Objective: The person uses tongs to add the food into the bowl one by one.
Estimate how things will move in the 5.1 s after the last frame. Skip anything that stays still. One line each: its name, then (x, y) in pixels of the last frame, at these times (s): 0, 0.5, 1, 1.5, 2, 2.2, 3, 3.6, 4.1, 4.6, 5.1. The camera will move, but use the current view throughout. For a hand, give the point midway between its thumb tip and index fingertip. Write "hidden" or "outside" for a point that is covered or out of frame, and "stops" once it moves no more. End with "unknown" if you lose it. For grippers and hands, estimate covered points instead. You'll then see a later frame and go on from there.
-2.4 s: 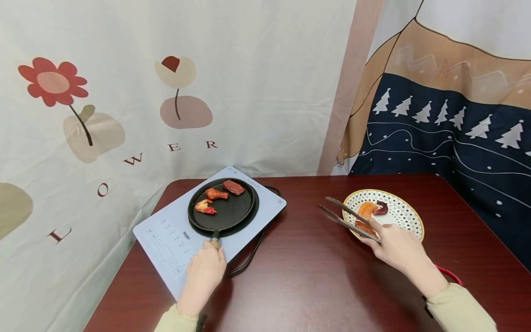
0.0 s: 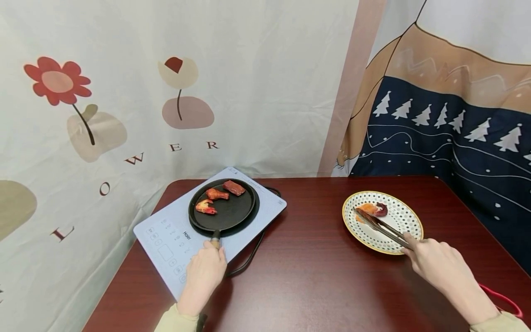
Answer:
metal tongs with red handle: (398, 238) (366, 226) (309, 204) (266, 212) (248, 217) (246, 218) (243, 221) (251, 217) (249, 217) (244, 219) (248, 220)
brown ridged chicken wing: (368, 219) (334, 207) (278, 190) (238, 205) (219, 214) (220, 216) (219, 218) (217, 218) (215, 218) stops
right hand: (398, 247) (362, 232) (307, 210) (266, 215) (250, 219) (247, 218) (240, 222) (254, 222) (249, 222) (244, 224) (251, 225)

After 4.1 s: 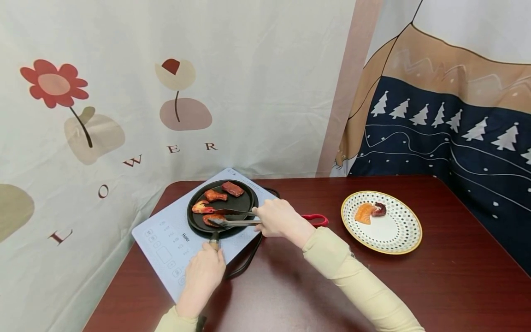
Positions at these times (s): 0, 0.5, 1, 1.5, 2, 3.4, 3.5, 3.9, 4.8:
metal tongs with red handle: (247, 218) (242, 220) (247, 221) (280, 217) (340, 218) (422, 227) (422, 226) (422, 226) (428, 228)
right hand: (248, 223) (243, 225) (250, 226) (280, 224) (338, 225) (425, 233) (425, 232) (424, 232) (430, 233)

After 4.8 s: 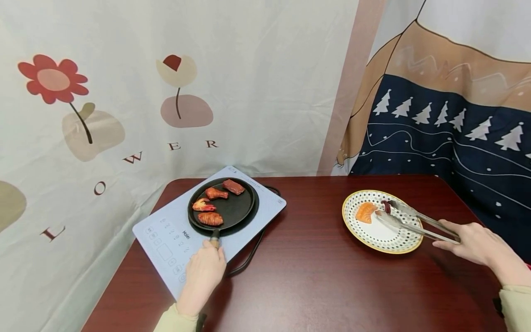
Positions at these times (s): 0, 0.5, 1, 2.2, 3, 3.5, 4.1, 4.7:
metal tongs with red handle: (430, 228) (424, 227) (419, 232) (419, 233) (420, 222) (396, 212) (339, 200) (289, 201)
dark red octopus tentacle: (386, 207) (386, 207) (386, 207) (384, 213) (383, 199) (355, 189) (304, 185) (256, 191)
right hand: (432, 234) (426, 234) (421, 236) (421, 241) (423, 230) (391, 218) (337, 206) (287, 209)

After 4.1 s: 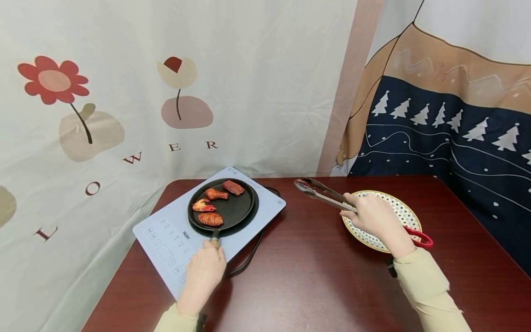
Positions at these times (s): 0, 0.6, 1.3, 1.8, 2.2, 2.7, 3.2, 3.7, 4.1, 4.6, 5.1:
metal tongs with red handle: (339, 200) (289, 201) (260, 212) (255, 216) (256, 216) (261, 214) (273, 217) (312, 216) (352, 215) (397, 217) (406, 217)
dark red octopus tentacle: (304, 185) (256, 191) (227, 203) (225, 207) stops
right hand: (336, 206) (287, 209) (258, 219) (255, 222) (254, 221) (259, 220) (273, 224) (309, 222) (350, 220) (393, 221) (406, 222)

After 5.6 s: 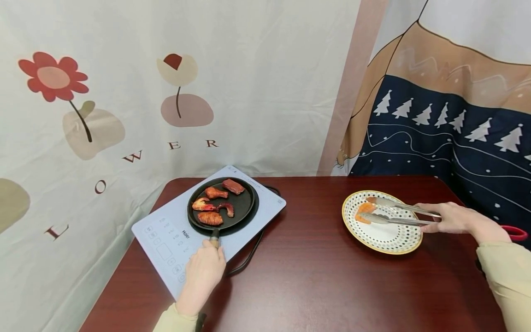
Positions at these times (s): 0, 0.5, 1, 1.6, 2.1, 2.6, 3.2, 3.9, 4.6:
metal tongs with red handle: (410, 216) (407, 216) (413, 217) (416, 218) (415, 224) (414, 223) (415, 222) (412, 215) (366, 199)
orange salmon slice: (364, 212) (364, 212) (364, 212) (364, 212) (364, 212) (364, 212) (371, 210) (368, 202) (322, 189)
right hand: (413, 218) (407, 220) (411, 222) (415, 222) (415, 231) (414, 231) (414, 229) (413, 221) (362, 205)

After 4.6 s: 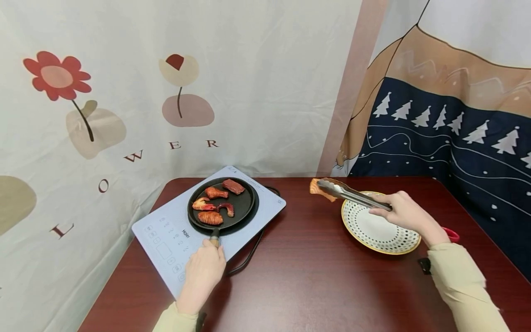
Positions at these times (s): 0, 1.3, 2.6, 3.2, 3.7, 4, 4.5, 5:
metal tongs with red handle: (365, 199) (274, 197) (267, 203) (269, 202) (269, 200) (269, 194) (297, 189) (347, 199)
orange salmon slice: (322, 189) (241, 193) (236, 201) stops
right hand: (362, 205) (273, 202) (265, 209) (267, 209) (267, 206) (266, 200) (292, 194) (344, 206)

